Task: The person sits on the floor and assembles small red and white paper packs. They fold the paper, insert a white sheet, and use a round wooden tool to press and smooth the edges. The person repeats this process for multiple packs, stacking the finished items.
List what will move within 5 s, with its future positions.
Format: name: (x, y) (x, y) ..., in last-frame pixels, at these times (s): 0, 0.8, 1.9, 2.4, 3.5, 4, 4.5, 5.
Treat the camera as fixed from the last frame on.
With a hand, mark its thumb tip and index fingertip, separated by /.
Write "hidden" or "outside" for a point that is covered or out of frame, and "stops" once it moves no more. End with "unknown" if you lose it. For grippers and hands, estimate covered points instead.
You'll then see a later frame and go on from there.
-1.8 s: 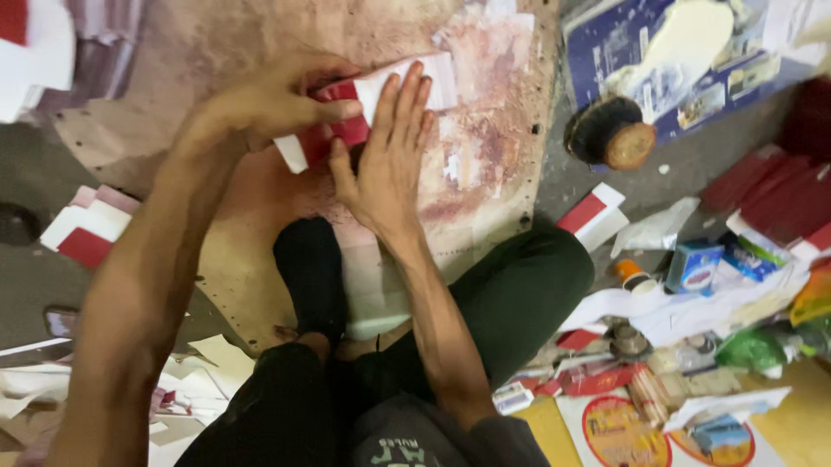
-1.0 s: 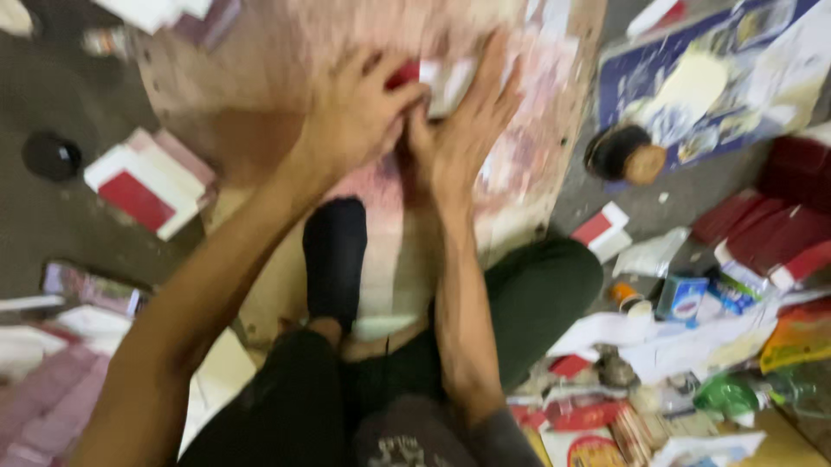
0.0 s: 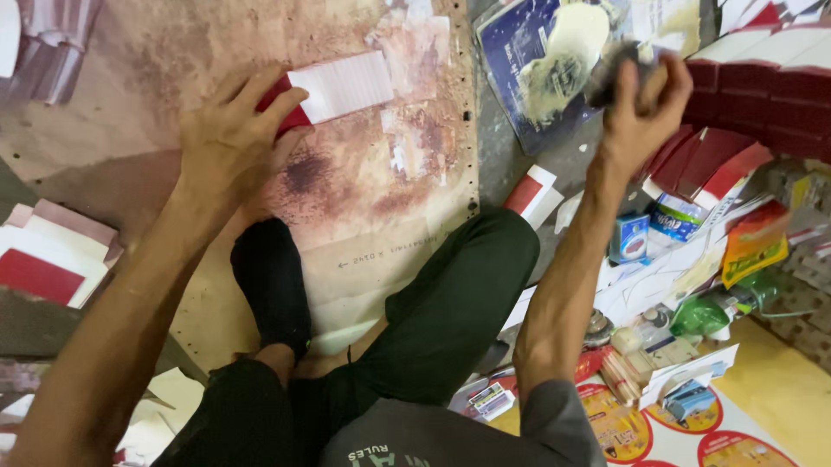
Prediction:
stack of narrow red and white paper blanks: (318, 93) (299, 95) (317, 96) (301, 94) (307, 89) (316, 90) (310, 91) (305, 95)
round wooden brush with black bristles: (627, 78) (334, 82) (404, 84) (331, 103) (381, 113) (427, 56) (401, 51) (359, 107)
left hand: (307, 137)/(301, 100) (317, 135)/(260, 51) (320, 127)/(270, 48) (311, 130)/(267, 50) (320, 122)/(268, 31) (290, 129)/(335, 88) (295, 122)/(332, 81) (318, 125)/(258, 44)
right hand: (617, 71)/(650, 59) (359, 97)/(391, 50) (400, 90)/(412, 56) (311, 99)/(341, 56) (364, 118)/(382, 78) (409, 62)/(453, 26) (360, 41)/outside (344, 95)/(376, 58)

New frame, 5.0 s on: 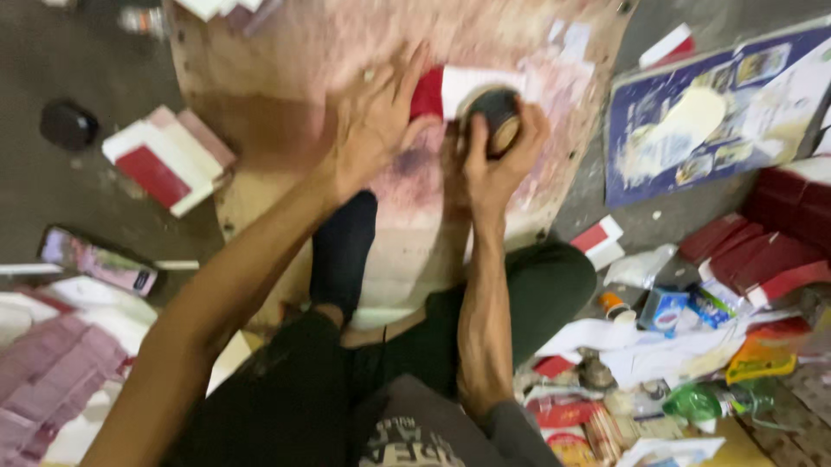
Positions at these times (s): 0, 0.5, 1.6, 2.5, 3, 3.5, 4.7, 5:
stack of narrow red and white paper blanks: (444, 93) (454, 91) (464, 91) (484, 103) (243, 59) outside hidden hidden
small stack of narrow red and white paper blanks: hidden hidden (608, 143) (597, 112) hidden hidden hidden hidden
round wooden brush with black bristles: (495, 121) (650, 156) stops
stack of wide white and red box blanks: (169, 160) (169, 160) (169, 160) (169, 160) (169, 160) (169, 160) (397, 172) (396, 176)
left hand: (440, 123)/(425, 38) (433, 111)/(439, 88) (428, 109)/(441, 64) (423, 121)/(435, 87) unknown
right hand: (479, 105)/(525, 83) (628, 156)/(692, 146) (619, 163)/(622, 140) (589, 133)/(594, 120) unknown

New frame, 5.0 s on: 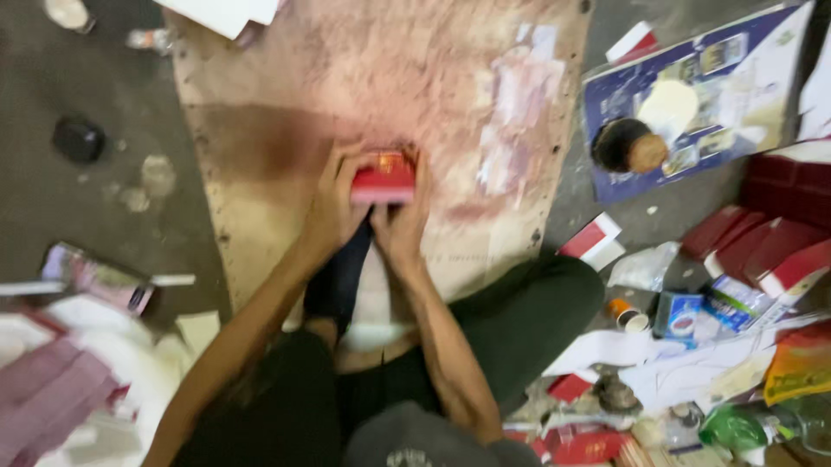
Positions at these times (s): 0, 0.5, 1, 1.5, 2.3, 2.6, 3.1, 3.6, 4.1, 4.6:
stack of wide white and red box blanks: (383, 178) (380, 186) (385, 174) (385, 196) (394, 199) (394, 193) (424, 189) (430, 187) (425, 167) (421, 167)
left hand: (382, 186)/(374, 140) (370, 168)/(361, 142) (367, 177)/(364, 160) (388, 211)/(392, 193) (378, 204)/(372, 182) (382, 207)/(373, 189) (408, 202)/(405, 184) (413, 205)/(415, 176) (395, 216)/(425, 192) (386, 214)/(419, 195)
right hand: (367, 169)/(425, 117) (375, 167)/(392, 134) (382, 190)/(394, 170) (409, 208)/(412, 204) (407, 200)/(414, 202) (406, 200)/(415, 199) (426, 201)/(470, 195) (427, 201)/(446, 190) (433, 186)/(479, 166) (433, 173)/(475, 141)

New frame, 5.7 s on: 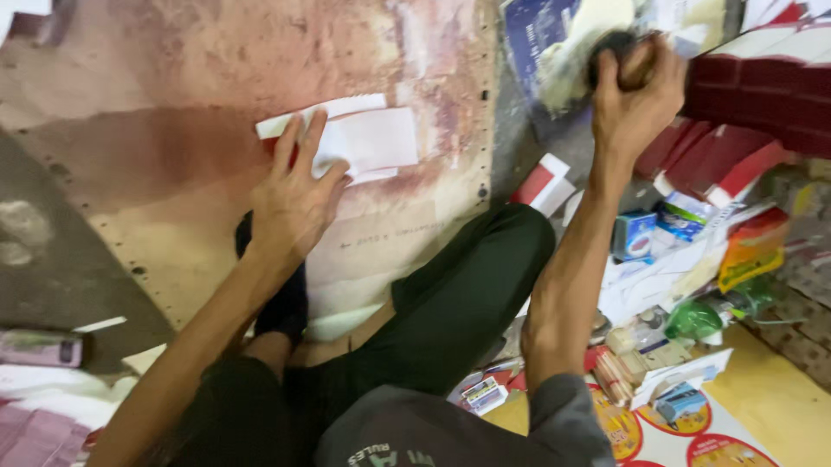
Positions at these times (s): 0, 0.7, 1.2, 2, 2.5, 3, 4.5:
round wooden brush with black bristles: (623, 62) (370, 138) (376, 135) (609, 83) (374, 142) (349, 117) (388, 161)
left hand: (349, 180)/(345, 169) (340, 179)/(314, 101) (348, 181)/(317, 107) (316, 181)/(356, 144) (346, 179)/(308, 99) (337, 181)/(303, 101) (348, 186)/(308, 103)
right hand: (596, 61)/(628, 56) (375, 155)/(403, 116) (368, 147)/(387, 115) (572, 80)/(596, 75) (385, 160)/(405, 121) (350, 152)/(367, 116) (377, 161)/(409, 134)

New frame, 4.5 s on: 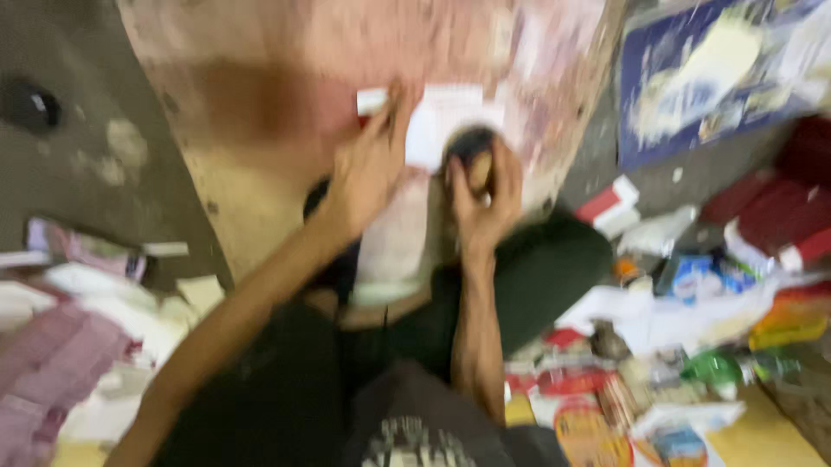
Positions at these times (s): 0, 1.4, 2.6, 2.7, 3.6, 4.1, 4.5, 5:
round wooden brush with black bristles: (474, 160) (645, 109) stops
stack of wide white and red box blanks: (431, 125) (443, 134) (445, 126) (449, 135) (455, 118) (503, 104) (415, 124) (432, 144)
red paper pack with white flap: hidden hidden hidden hidden (21, 202) (350, 331) (450, 435) outside
left hand: (420, 173)/(406, 86) (413, 124)/(442, 86) (213, 309)/(216, 268) (126, 262)/(97, 239) outside (348, 370)/(354, 407) outside outside
right hand: (458, 156)/(499, 137) (439, 190)/(497, 149) (452, 158)/(454, 134) (453, 169)/(456, 136) (464, 145)/(469, 125) (459, 149)/(463, 128) (439, 212)/(442, 184) (449, 160)/(453, 136)

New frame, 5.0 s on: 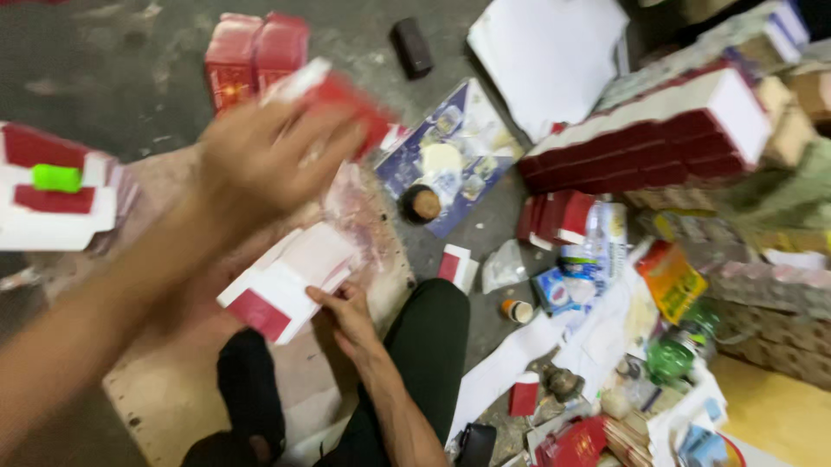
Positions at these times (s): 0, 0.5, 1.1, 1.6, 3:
stack of wide white and red box blanks: (290, 280) (311, 276) (265, 309) (274, 319) (226, 315)
red paper pack with white flap: (335, 104) (363, 69) hidden hidden hidden
left hand: (337, 136)/(351, 126) (334, 100)/(357, 80) (248, 342)/(253, 313) (254, 358)/(239, 315) (238, 340)/(232, 351)
right hand: (304, 284)/(304, 271) (324, 282)/(327, 274) (291, 320)/(294, 308) (275, 334)/(281, 328) (331, 318)/(325, 320)

